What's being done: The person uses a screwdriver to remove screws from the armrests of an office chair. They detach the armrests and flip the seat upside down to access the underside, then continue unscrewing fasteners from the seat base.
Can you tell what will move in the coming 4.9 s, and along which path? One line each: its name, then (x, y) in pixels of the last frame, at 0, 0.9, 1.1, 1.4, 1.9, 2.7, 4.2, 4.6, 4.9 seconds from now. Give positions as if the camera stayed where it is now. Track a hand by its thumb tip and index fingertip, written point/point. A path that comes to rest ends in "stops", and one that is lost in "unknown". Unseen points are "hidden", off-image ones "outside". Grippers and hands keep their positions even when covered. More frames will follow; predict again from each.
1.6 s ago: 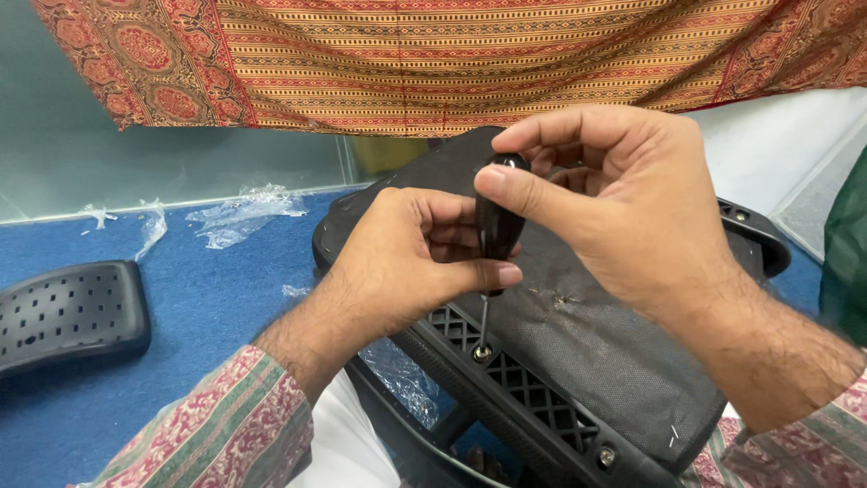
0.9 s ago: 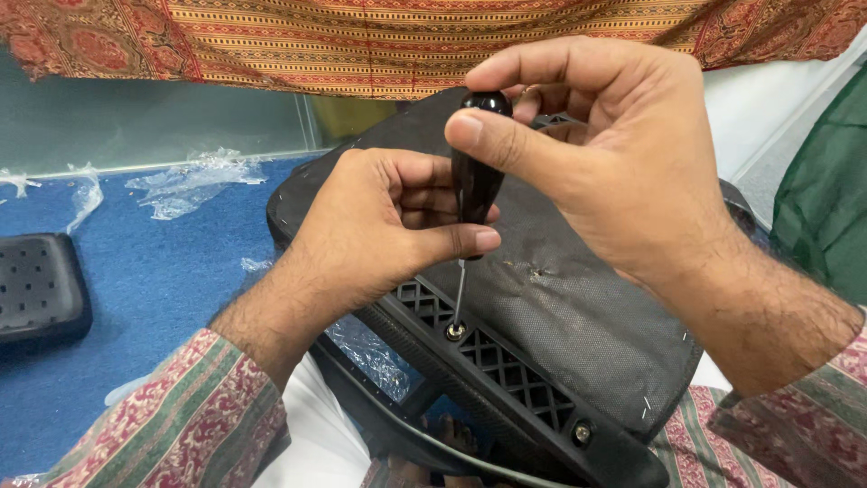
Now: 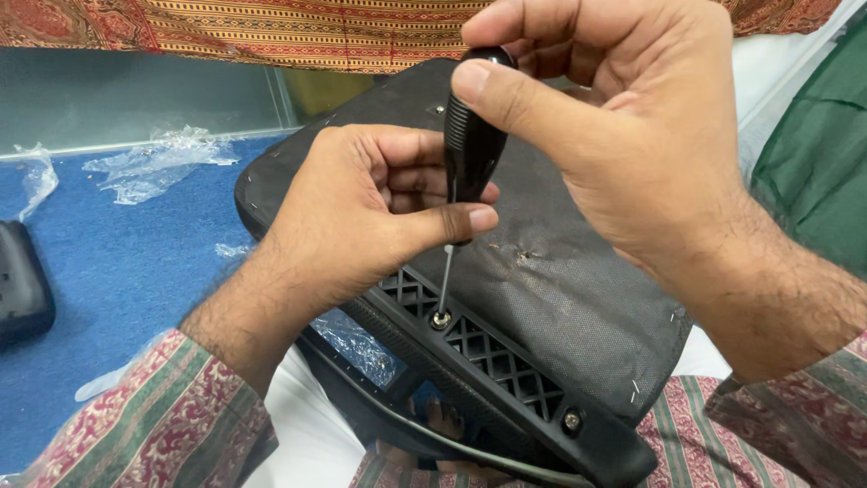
black-handled screwdriver: (469, 169) (477, 179) (487, 186) (481, 186) (468, 181) (452, 181) (467, 182) stops
small metal screw: (440, 320) (441, 320) (443, 323) (446, 328) (444, 324) (439, 318) (453, 318) stops
left hand: (480, 223)/(486, 175) (486, 231)/(492, 181) (491, 237)/(497, 186) (488, 235)/(491, 181) (479, 224)/(481, 174) (473, 231)/(474, 179) (472, 232)/(473, 182) (485, 232)/(481, 200) (483, 228)/(480, 199)
right hand: (471, 78)/(478, 37) (496, 72)/(487, 44) (494, 77)/(493, 43) (514, 83)/(497, 47) (486, 83)/(460, 45) (469, 96)/(449, 26) (476, 106)/(480, 49) (471, 104)/(462, 35) (470, 99)/(470, 20)

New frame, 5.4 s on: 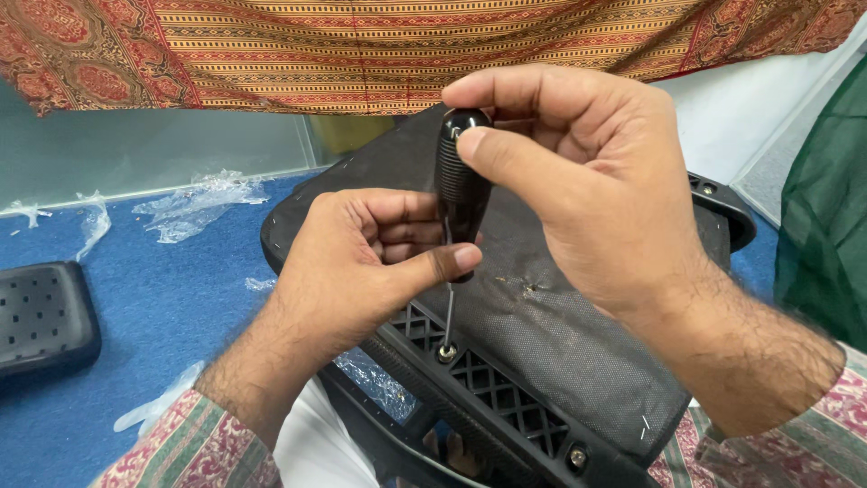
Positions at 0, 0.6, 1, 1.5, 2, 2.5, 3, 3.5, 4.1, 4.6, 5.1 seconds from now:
left hand: (468, 260)/(469, 223) (466, 259)/(467, 219) (473, 262)/(472, 231) (472, 264)/(473, 238) (477, 265)/(475, 244) (473, 273)/(474, 255) (472, 267)/(475, 239) (465, 272)/(470, 244) (464, 270)/(468, 235) (458, 272)/(464, 232) (467, 279)/(470, 242)
right hand: (467, 149)/(455, 105) (448, 146)/(441, 98) (451, 161)/(438, 103) (451, 163)/(444, 108) (447, 160)/(445, 110) (451, 160)/(447, 110) (453, 154)/(443, 98) (437, 164)/(429, 121) (450, 160)/(435, 114) (448, 155)/(435, 111) (451, 158)/(428, 108)

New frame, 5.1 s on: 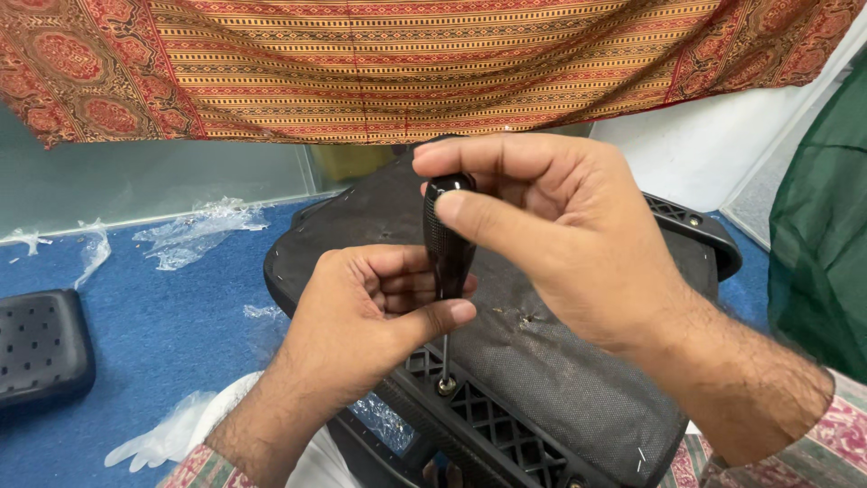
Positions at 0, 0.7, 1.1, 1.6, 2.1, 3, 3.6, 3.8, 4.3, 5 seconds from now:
right hand: (450, 210)/(428, 164) (446, 224)/(434, 171) (451, 219)/(437, 169) (459, 212)/(442, 159) (439, 231)/(427, 172) (440, 220)/(425, 172) (434, 220)/(418, 171) (447, 222)/(427, 165) (435, 240)/(417, 172) (440, 219)/(418, 166)

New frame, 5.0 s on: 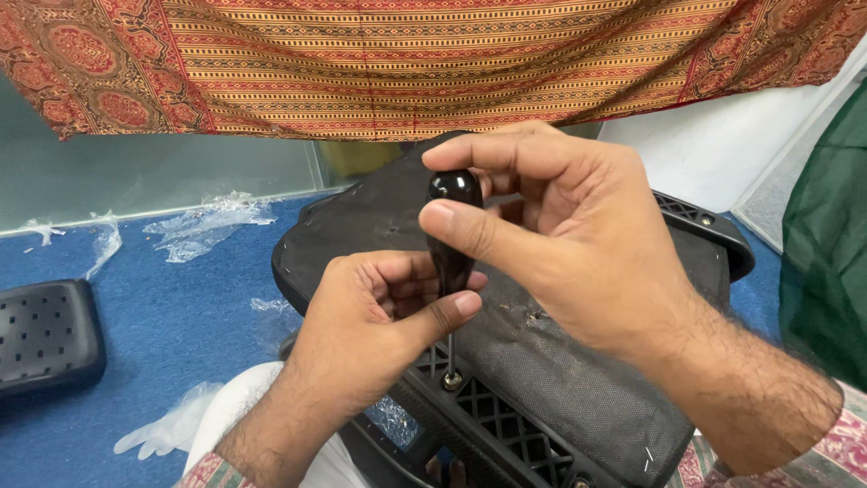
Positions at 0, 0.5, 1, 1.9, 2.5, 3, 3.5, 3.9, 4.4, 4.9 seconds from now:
black-handled screwdriver: (454, 263) (458, 258) (456, 264) (462, 257) (450, 254) (450, 258) (461, 257) (463, 258) (455, 251) (415, 239)
left hand: (473, 304)/(477, 281) (468, 301)/(472, 271) (475, 305)/(477, 284) (475, 304)/(478, 276) (462, 297)/(463, 269) (471, 304)/(465, 277) (458, 299)/(461, 265) (463, 305)/(464, 271) (473, 306)/(471, 265) (444, 284)/(433, 248)
right hand: (450, 211)/(429, 158) (458, 214)/(432, 151) (449, 220)/(432, 157) (463, 218)/(444, 152) (458, 220)/(443, 139) (459, 234)/(449, 134) (451, 228)/(438, 146) (456, 225)/(448, 150) (491, 205)/(465, 154) (478, 341)/(471, 325)

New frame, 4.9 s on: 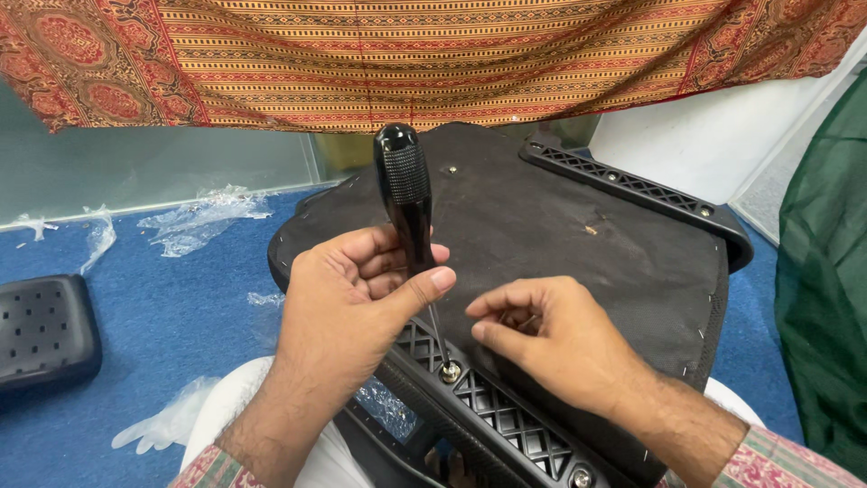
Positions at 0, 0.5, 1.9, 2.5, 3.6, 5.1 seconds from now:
black-handled screwdriver: (413, 230) (403, 231) (427, 235) (442, 241) (467, 245) (457, 248)
left hand: (443, 276)/(432, 239) (432, 275)/(422, 239) (455, 284)/(446, 239) (465, 293)/(459, 244) (469, 293)/(466, 254) (482, 297)/(478, 261)
right hand: (478, 333)/(470, 317) (434, 384)/(454, 359) (463, 261)/(446, 231) (441, 249)/(434, 196) (444, 227)/(447, 170) (442, 234)/(437, 172)

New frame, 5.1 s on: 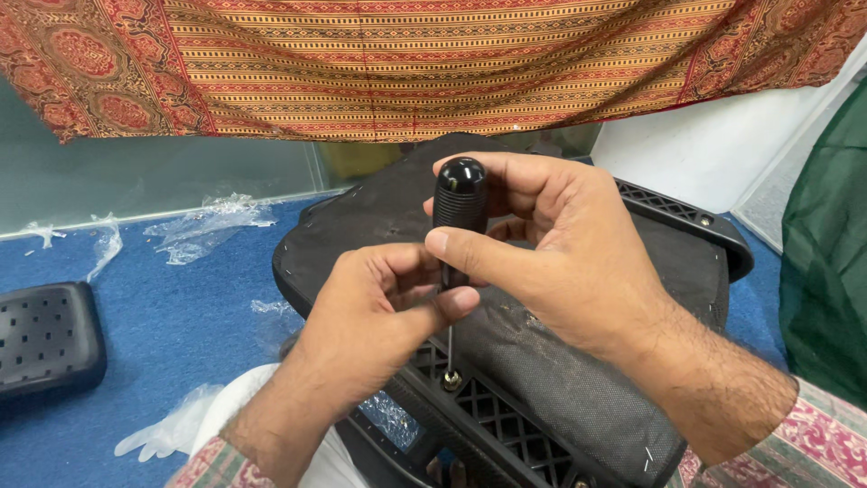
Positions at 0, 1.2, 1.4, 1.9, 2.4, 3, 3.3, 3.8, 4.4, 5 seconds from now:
black-handled screwdriver: (457, 258) (462, 260) (456, 260) (465, 259) (468, 261) (471, 260) (474, 262) (477, 262) (454, 256) (458, 260)
left hand: (481, 305)/(477, 270) (477, 309)/(473, 274) (482, 317)/(460, 262) (473, 306)/(477, 275) (460, 316)/(465, 274) (468, 308)/(472, 260) (464, 305)/(464, 262) (467, 308)/(471, 264) (463, 308)/(450, 250) (459, 312)/(455, 259)
right hand: (441, 244)/(437, 184) (443, 239)/(442, 183) (441, 236)/(439, 179) (443, 234)/(440, 177) (440, 239)/(439, 182) (446, 238)/(444, 186) (444, 239)/(442, 185) (462, 192)/(437, 169) (444, 213)/(433, 185) (439, 230)/(431, 182)

